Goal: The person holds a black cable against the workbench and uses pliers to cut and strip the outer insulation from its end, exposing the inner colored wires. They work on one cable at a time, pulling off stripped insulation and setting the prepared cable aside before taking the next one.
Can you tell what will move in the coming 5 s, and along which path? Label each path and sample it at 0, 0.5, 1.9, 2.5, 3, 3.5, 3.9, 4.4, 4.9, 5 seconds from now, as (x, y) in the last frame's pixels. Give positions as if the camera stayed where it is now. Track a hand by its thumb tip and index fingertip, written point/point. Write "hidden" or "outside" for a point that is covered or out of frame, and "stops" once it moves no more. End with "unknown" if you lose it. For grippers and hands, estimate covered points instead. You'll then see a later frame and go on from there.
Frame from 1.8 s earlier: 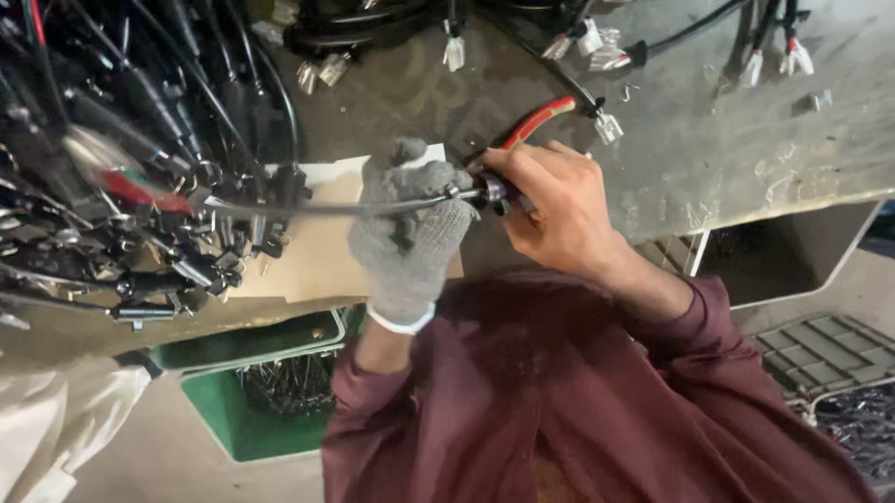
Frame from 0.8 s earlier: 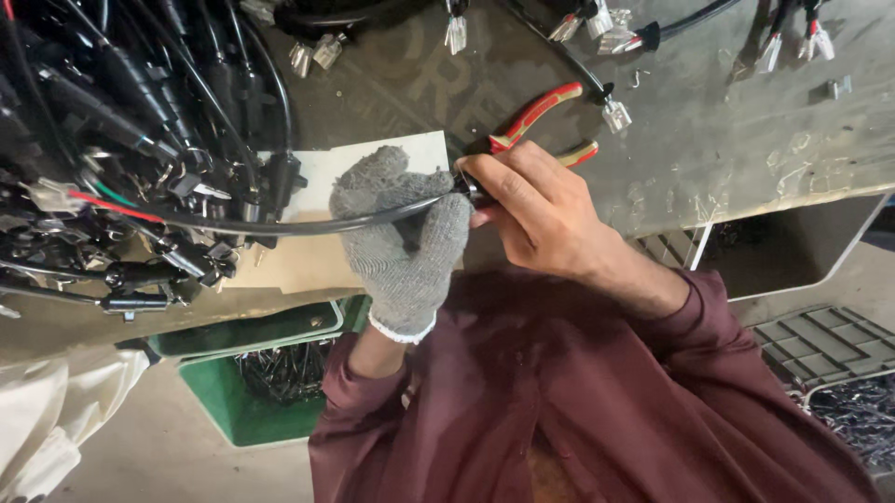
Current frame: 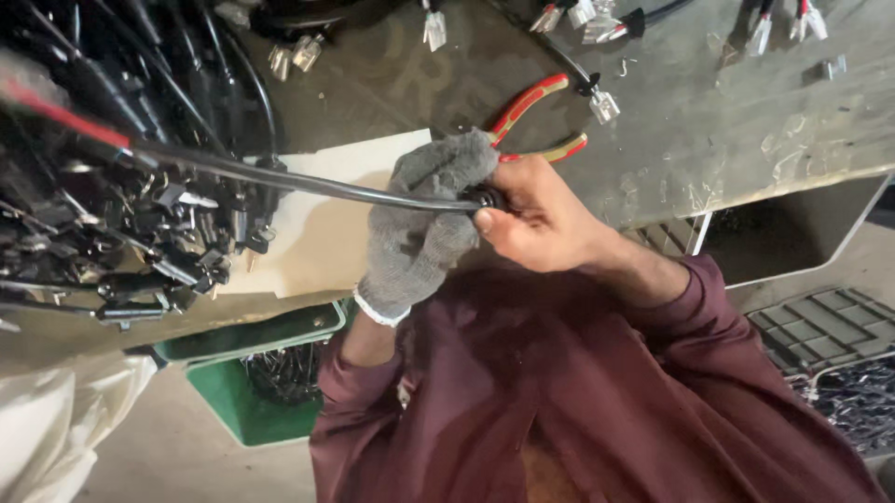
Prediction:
red and yellow needle-nose pliers: (506, 140) (506, 140) (500, 190) (483, 193) (490, 206) (478, 199) (468, 192) (487, 138) stops
black cable with key switch: (319, 186) (340, 300) (516, 125) (468, 97) (490, 96) (556, 150) (514, 82) hidden hidden hidden
black cable with key switch: hidden hidden hidden hidden hidden hidden hidden hidden (685, 68) (638, 15)
left hand: (471, 211)/(473, 167) (482, 264)/(480, 236) (417, 218)/(425, 147) (465, 237)/(395, 170) (432, 211)/(398, 184) (478, 284)/(461, 185) (427, 220)/(371, 157) (258, 211)/(112, 173) (502, 231)/(480, 162) (512, 235)/(485, 161)
right hand: (475, 209)/(470, 209) (480, 268)/(473, 271) (461, 183)/(497, 156) (477, 208)/(486, 162) (493, 224)/(497, 185) (438, 194)/(477, 173) (471, 189)/(488, 157) unknown

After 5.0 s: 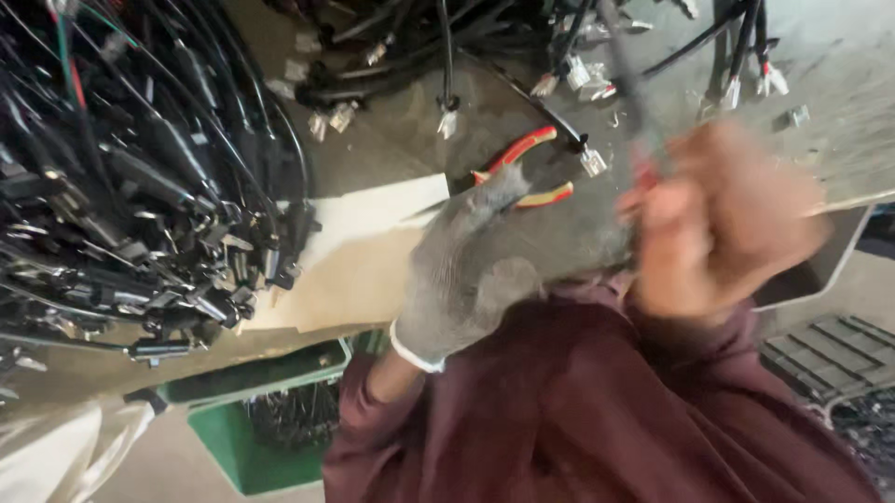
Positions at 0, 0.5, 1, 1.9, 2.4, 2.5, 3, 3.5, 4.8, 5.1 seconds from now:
red and yellow needle-nose pliers: (515, 170) (515, 170) (515, 170) (515, 170) (515, 170) (515, 170) (515, 170) (501, 190) (520, 204) (520, 212)
black cable with key switch: (626, 84) (589, 104) (411, 300) (438, 160) (344, 295) (325, 292) (414, 300) (303, 270) (314, 265) (313, 270)
left hand: (526, 268)/(500, 202) (490, 292)/(485, 264) (365, 312)/(407, 280) (433, 228)/(455, 208) (468, 252)/(451, 225) (480, 255)/(451, 230) (503, 264)/(453, 216) (367, 241)/(406, 209) (472, 248)/(472, 225) (442, 239)/(451, 221)
right hand: (711, 157)/(674, 150) (545, 214)/(512, 246) (460, 315)/(471, 292) (626, 149)/(583, 67) (491, 238)/(473, 192) (491, 246)/(470, 202) (508, 238)/(498, 202) (495, 224)/(525, 172) (523, 181)/(569, 152) (535, 182)/(589, 161)

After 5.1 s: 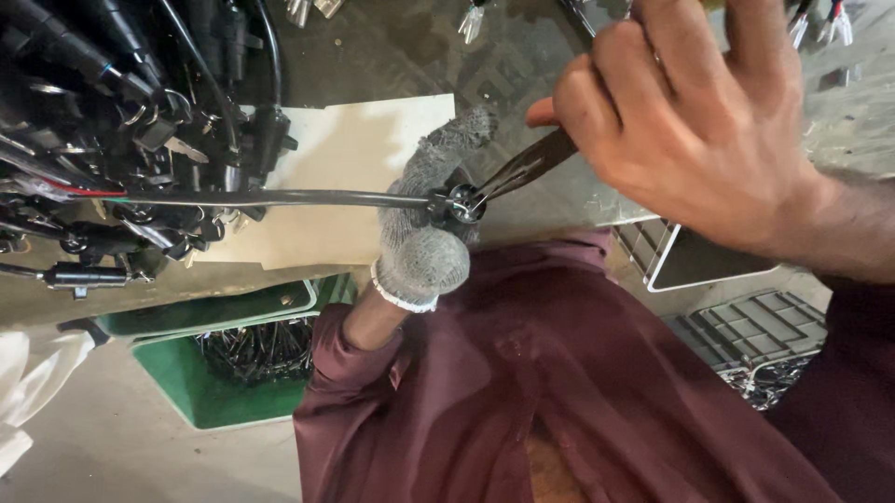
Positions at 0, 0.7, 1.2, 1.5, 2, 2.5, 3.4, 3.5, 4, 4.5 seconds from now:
red and yellow needle-nose pliers: (562, 142) (561, 152) (551, 169) (539, 175) (542, 158) (583, 42) stops
black cable with key switch: (282, 197) (296, 189) (308, 170) (322, 157) (322, 147) (281, 212) (353, 272) (347, 278) (308, 182) (340, 180)
left hand: (436, 175)/(447, 156) (475, 178)/(487, 138) (444, 181)/(505, 175) (409, 204)/(519, 205) (427, 180)/(473, 157) (392, 223)/(446, 163) (446, 209)/(435, 196) (465, 209)/(450, 196) (468, 198)/(440, 153) (470, 194)/(448, 144)
right hand: (573, 110)/(645, 89) (569, 103)/(666, 93) (539, 108)/(641, 120) (528, 112)/(614, 103) (582, 102)/(634, 117) (475, 217)/(520, 89) (477, 188)/(466, 143) (479, 192)/(465, 147) (479, 205)/(475, 158) (481, 179)/(473, 142)

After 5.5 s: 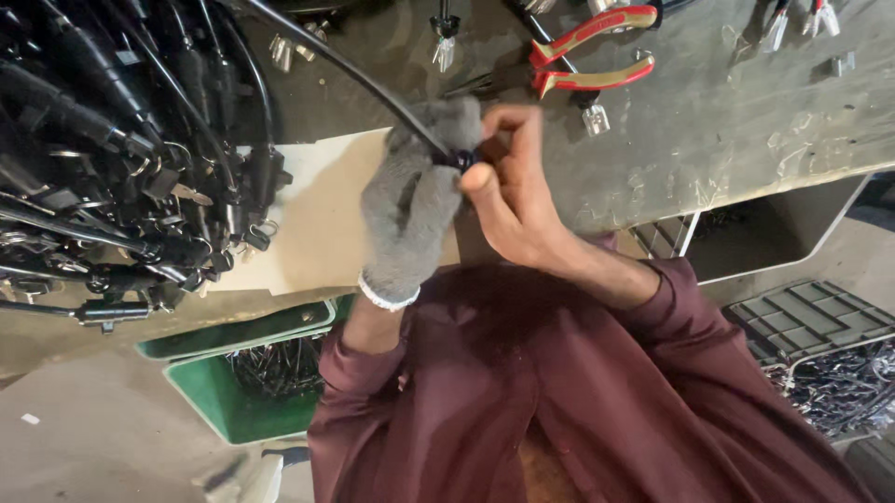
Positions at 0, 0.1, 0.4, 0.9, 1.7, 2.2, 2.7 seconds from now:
red and yellow needle-nose pliers: (551, 67) (551, 67) (551, 81) (513, 181) (500, 172) (503, 191) (509, 188)
black cable with key switch: (350, 70) (352, 62) (360, 82) (518, 92) (493, 99) (482, 90) (483, 92)
left hand: (454, 185)/(454, 153) (441, 174)/(439, 129) (412, 195)/(417, 152) (488, 259)/(433, 171) (480, 249)/(421, 143) (472, 220)/(396, 181) (483, 239)/(395, 176)
right hand: (471, 171)/(481, 138) (463, 169)/(469, 115) (541, 122)/(586, 50) (509, 177)/(493, 137) (477, 177)/(495, 136) (481, 183)/(512, 161) (485, 190)/(492, 152)

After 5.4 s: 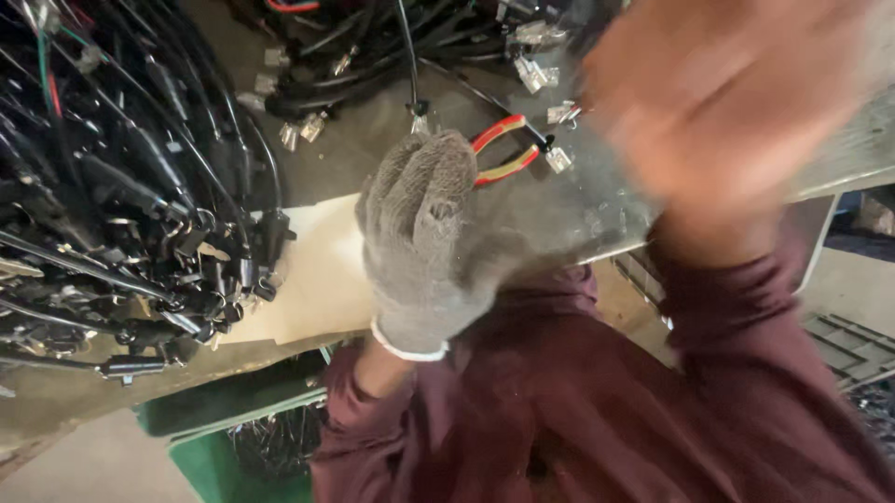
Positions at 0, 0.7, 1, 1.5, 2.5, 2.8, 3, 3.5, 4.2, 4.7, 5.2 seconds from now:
black cable with key switch: hidden (591, 132) (502, 342) (322, 310) (330, 265) (314, 298) (293, 297) (284, 181) (307, 334) (234, 152) (350, 143)
black cable with key switch and exposed wires: hidden hidden hidden (552, 96) (552, 96) (552, 96) (552, 96) (552, 96) (552, 96) (535, 109) hidden
left hand: (518, 235)/(461, 158) (455, 259)/(441, 199) (408, 264)/(386, 218) (427, 287)/(413, 263) (425, 236)/(408, 215) (439, 259)/(401, 232) (457, 259)/(431, 241) (451, 224)/(439, 208) (460, 296)/(462, 275) (355, 251)/(374, 212) (402, 267)/(409, 242)
right hand: outside/(678, 38) (504, 289)/(473, 292) (460, 376)/(451, 352) (473, 297)/(467, 249) (459, 250)/(440, 206) (460, 250)/(443, 205) (460, 250)/(448, 207) (452, 228)/(441, 221) (465, 299)/(439, 276) (515, 165)/(526, 117) unknown

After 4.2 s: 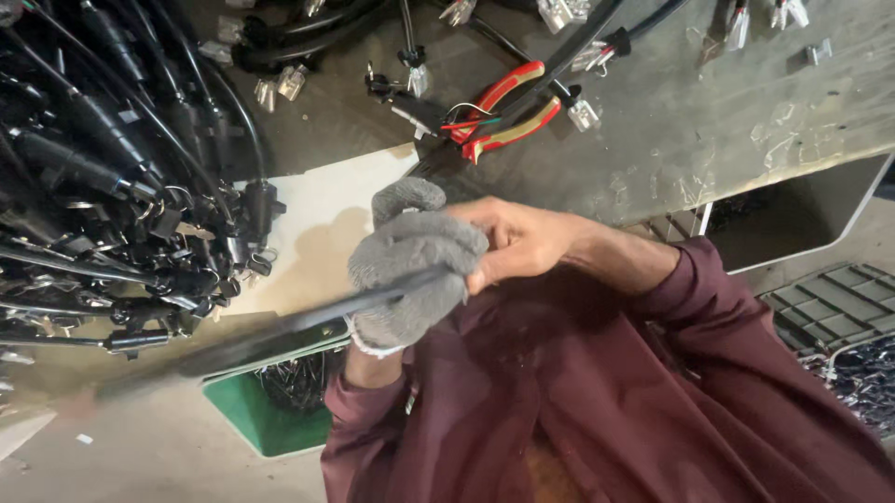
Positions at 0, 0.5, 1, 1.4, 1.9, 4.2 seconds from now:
red and yellow needle-nose pliers: (475, 137) (475, 137) (475, 137) (545, 118) (482, 207) (484, 154)
black cable with key switch: (301, 321) (194, 126) (330, 109) (433, 114) (497, 125) hidden
black cable with key switch and exposed wires: (573, 45) (556, 58) hidden hidden hidden hidden
left hand: (464, 280)/(466, 257) (345, 235)/(366, 186) (397, 254)/(405, 222) (393, 262)/(408, 187) (436, 291)/(400, 186) (449, 237)/(365, 154)
right hand: (471, 277)/(444, 250) (530, 124)/(545, 64) unknown

